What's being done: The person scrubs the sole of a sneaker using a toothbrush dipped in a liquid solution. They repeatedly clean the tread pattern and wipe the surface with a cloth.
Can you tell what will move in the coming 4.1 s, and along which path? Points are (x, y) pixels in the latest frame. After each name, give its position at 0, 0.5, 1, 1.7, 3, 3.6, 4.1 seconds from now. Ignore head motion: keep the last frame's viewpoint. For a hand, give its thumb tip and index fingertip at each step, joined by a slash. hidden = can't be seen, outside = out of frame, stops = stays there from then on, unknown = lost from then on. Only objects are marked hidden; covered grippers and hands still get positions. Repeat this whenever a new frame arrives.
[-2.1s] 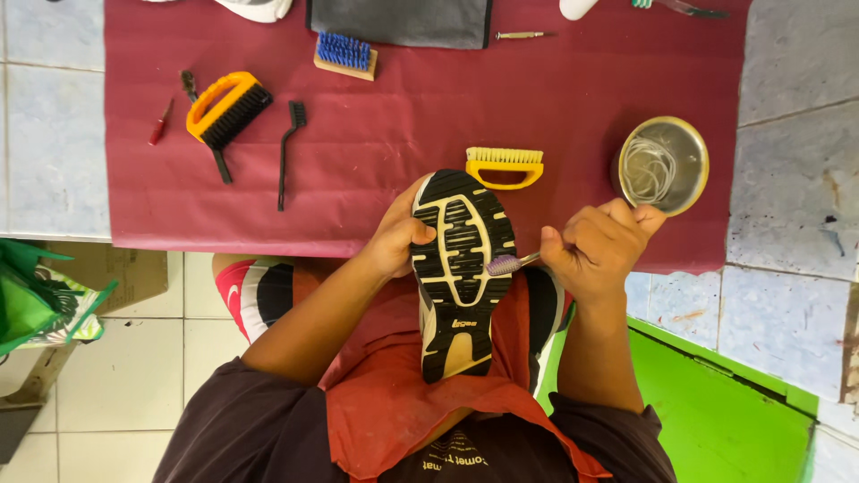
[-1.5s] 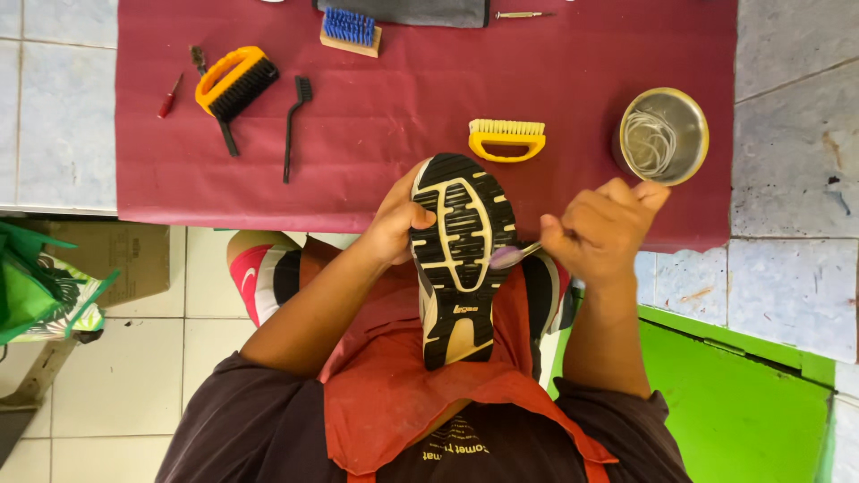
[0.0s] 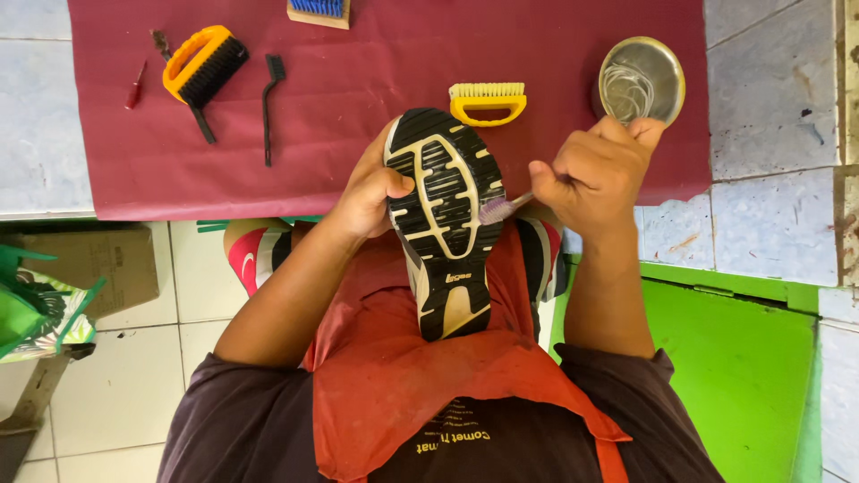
clear toothbrush with purple head: (530, 196) (530, 179) (528, 183) (544, 197) (527, 196) (532, 175) (532, 173)
left hand: (414, 191)/(433, 129) (413, 183)/(432, 122) (417, 189)/(436, 126) (426, 206)/(447, 150) (408, 186)/(427, 129) (408, 182)/(427, 123) (403, 180)/(421, 126)
right hand: (526, 160)/(569, 194) (525, 145)/(567, 178) (523, 149)/(564, 181) (552, 161)/(586, 194) (514, 166)/(555, 191) (527, 145)/(567, 176) (525, 141)/(565, 169)

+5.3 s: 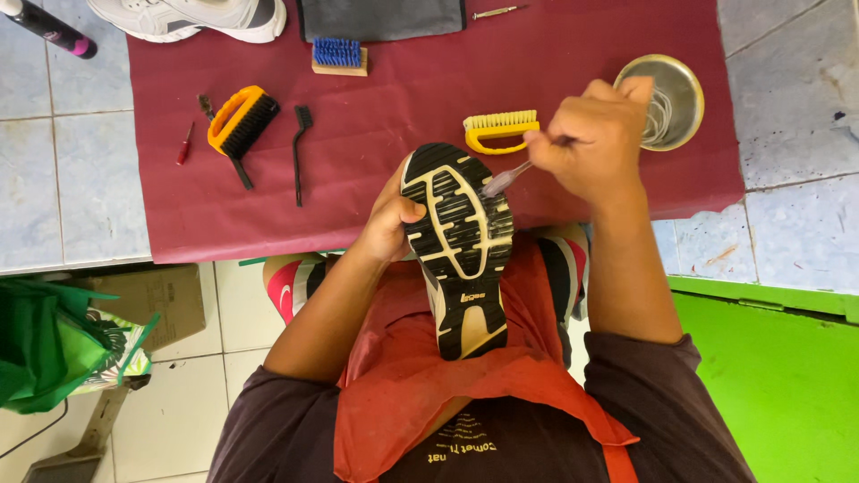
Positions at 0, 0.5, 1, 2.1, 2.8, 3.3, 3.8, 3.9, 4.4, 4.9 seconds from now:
clear toothbrush with purple head: (529, 162) (516, 148) (501, 151) (541, 225) (520, 239) (521, 249) (518, 254) (504, 261) stops
left hand: (422, 219)/(441, 163) (429, 225)/(448, 173) (426, 226)/(443, 171) (408, 216)/(420, 168) (412, 214)/(425, 175) (417, 213)/(429, 175) (414, 213)/(428, 172) (414, 212)/(429, 171) (421, 208)/(435, 173) (423, 207)/(438, 171)
right hand: (529, 131)/(567, 159) (517, 121)/(551, 143) (506, 123)/(540, 145) (534, 197)/(574, 221) (521, 213)/(552, 237) (518, 221)/(554, 244) (524, 223)/(555, 254) (508, 234)/(540, 263) (506, 241)/(536, 270) (512, 235)/(543, 265)

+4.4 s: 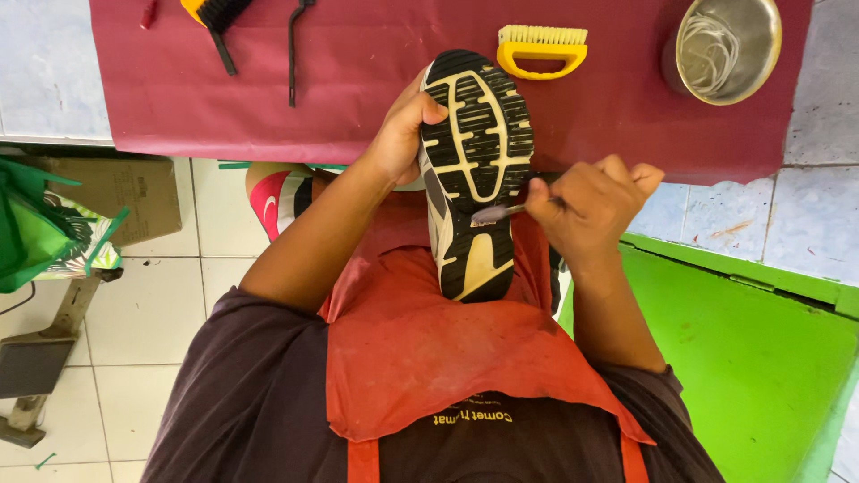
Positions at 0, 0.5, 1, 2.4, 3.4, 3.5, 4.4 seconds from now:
sneaker with black and cream sole: (474, 173) (477, 171) (475, 174) (483, 173) (441, 155) (437, 139) (387, 7)
clear toothbrush with purple head: (525, 207) (532, 203) (528, 204) (508, 206) (539, 211) (525, 194) (467, 91)
left hand: (442, 124)/(464, 82) (445, 123)/(468, 81) (441, 127)/(461, 88) (456, 125)/(478, 78) (404, 91)/(406, 59) (395, 75)/(392, 46) outside
right hand: (537, 177)/(562, 216) (547, 172)/(571, 211) (542, 174)/(568, 213) (522, 173)/(554, 210) (560, 211)/(546, 203) (542, 207)/(533, 194) (478, 101)/(468, 99)

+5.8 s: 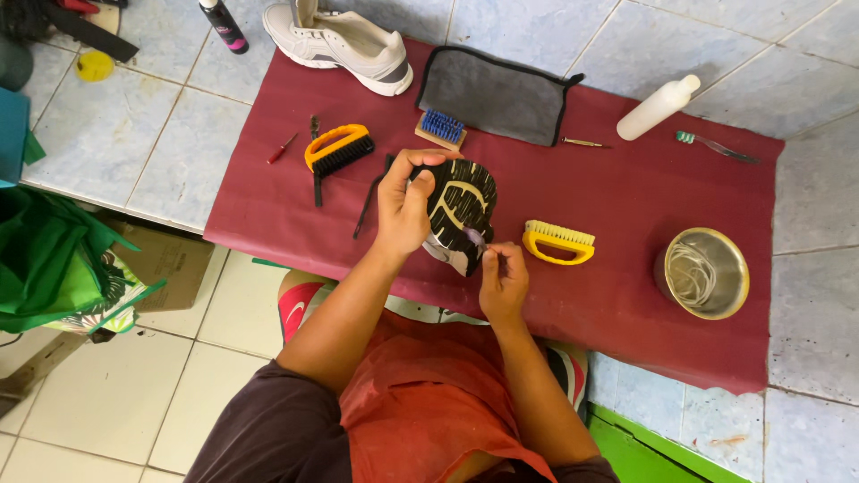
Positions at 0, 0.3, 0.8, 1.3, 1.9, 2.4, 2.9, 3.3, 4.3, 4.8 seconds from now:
clear toothbrush with purple head: (489, 251) (480, 229) (474, 227) (483, 243) (493, 250) (495, 241) (501, 224) (492, 206) (496, 230) (503, 206)
right hand: (495, 255)/(488, 257) (485, 231)/(481, 234) (479, 229)/(475, 233) (485, 248)/(482, 249) (497, 254)/(492, 255) (501, 246)/(496, 247) (503, 229)/(500, 229) (493, 210)/(493, 210) (502, 236)/(496, 237) (505, 209)/(502, 210)

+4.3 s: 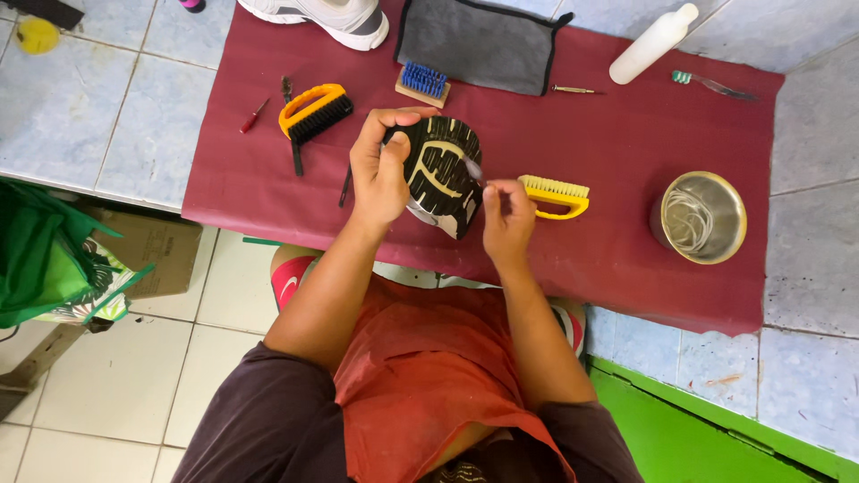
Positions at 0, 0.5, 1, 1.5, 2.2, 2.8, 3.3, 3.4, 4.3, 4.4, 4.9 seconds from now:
sneaker with black and cream sole: (440, 170) (444, 173) (449, 179) (451, 182) (451, 179) (448, 166) (442, 165) (438, 162) (418, 196) (418, 238) (410, 286)
clear toothbrush with purple head: (487, 186) (492, 160) (467, 140) (461, 143) (482, 124) (476, 207) (485, 195) (477, 200) (522, 209) (509, 194) (449, 178)
left hand: (403, 139)/(420, 130) (413, 139)/(430, 129) (420, 145)/(440, 131) (423, 148)/(444, 133) (420, 146)/(441, 132) (414, 120)/(433, 111) (404, 123)/(423, 114) (395, 118)/(414, 109) (367, 115)/(376, 104) (392, 139)/(404, 130) (385, 198)/(401, 192)
right hand: (493, 192)/(487, 193) (495, 163)/(492, 164) (475, 126)/(485, 141) (470, 138)/(477, 139) (487, 126)/(492, 126) (481, 215)/(478, 214) (490, 205)/(485, 206) (478, 212)/(473, 214) (503, 219)/(501, 219) (512, 213)/(498, 207) (451, 154)/(466, 135)

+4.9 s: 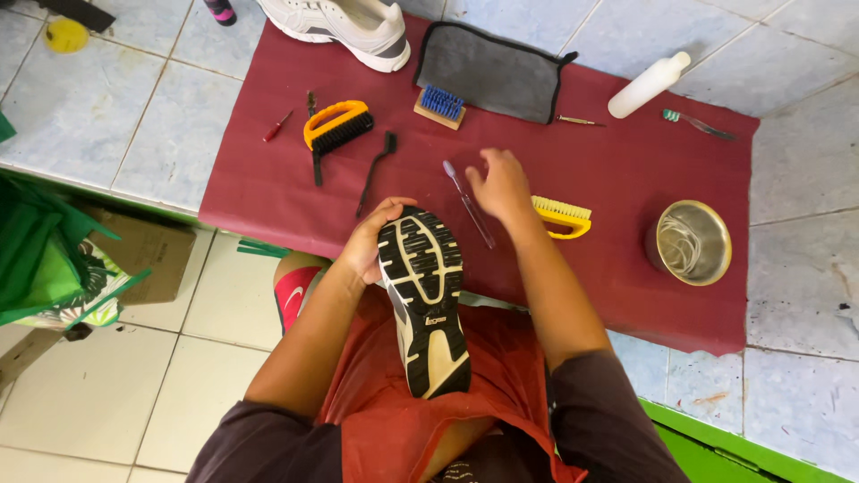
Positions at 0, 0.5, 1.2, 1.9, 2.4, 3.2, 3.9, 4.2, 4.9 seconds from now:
sneaker with black and cream sole: (424, 298) (391, 284) (370, 276) (398, 281) (468, 295) (487, 321) (476, 320) (476, 297) (464, 309)
gray microfiber cloth: (489, 72) (489, 72) (453, 57) (500, 59) (568, 212) (515, 242) (501, 246) (497, 319) (482, 281)
left hand: (404, 212)/(418, 207) (359, 201)/(375, 196) (335, 199)/(352, 192) (371, 201)/(386, 197) (461, 214)/(473, 206) (496, 221)/(512, 220) (477, 216)/(495, 216) (463, 210)/(482, 210) (444, 206)/(472, 207)
right hand: (466, 173)/(479, 156) (526, 110)/(570, 104) (473, 52)/(486, 49) (523, 52)/(531, 37) (598, 216)/(605, 205) (519, 267)/(526, 255) (508, 257)/(509, 248) (494, 344)/(495, 335) (476, 316)/(463, 292)

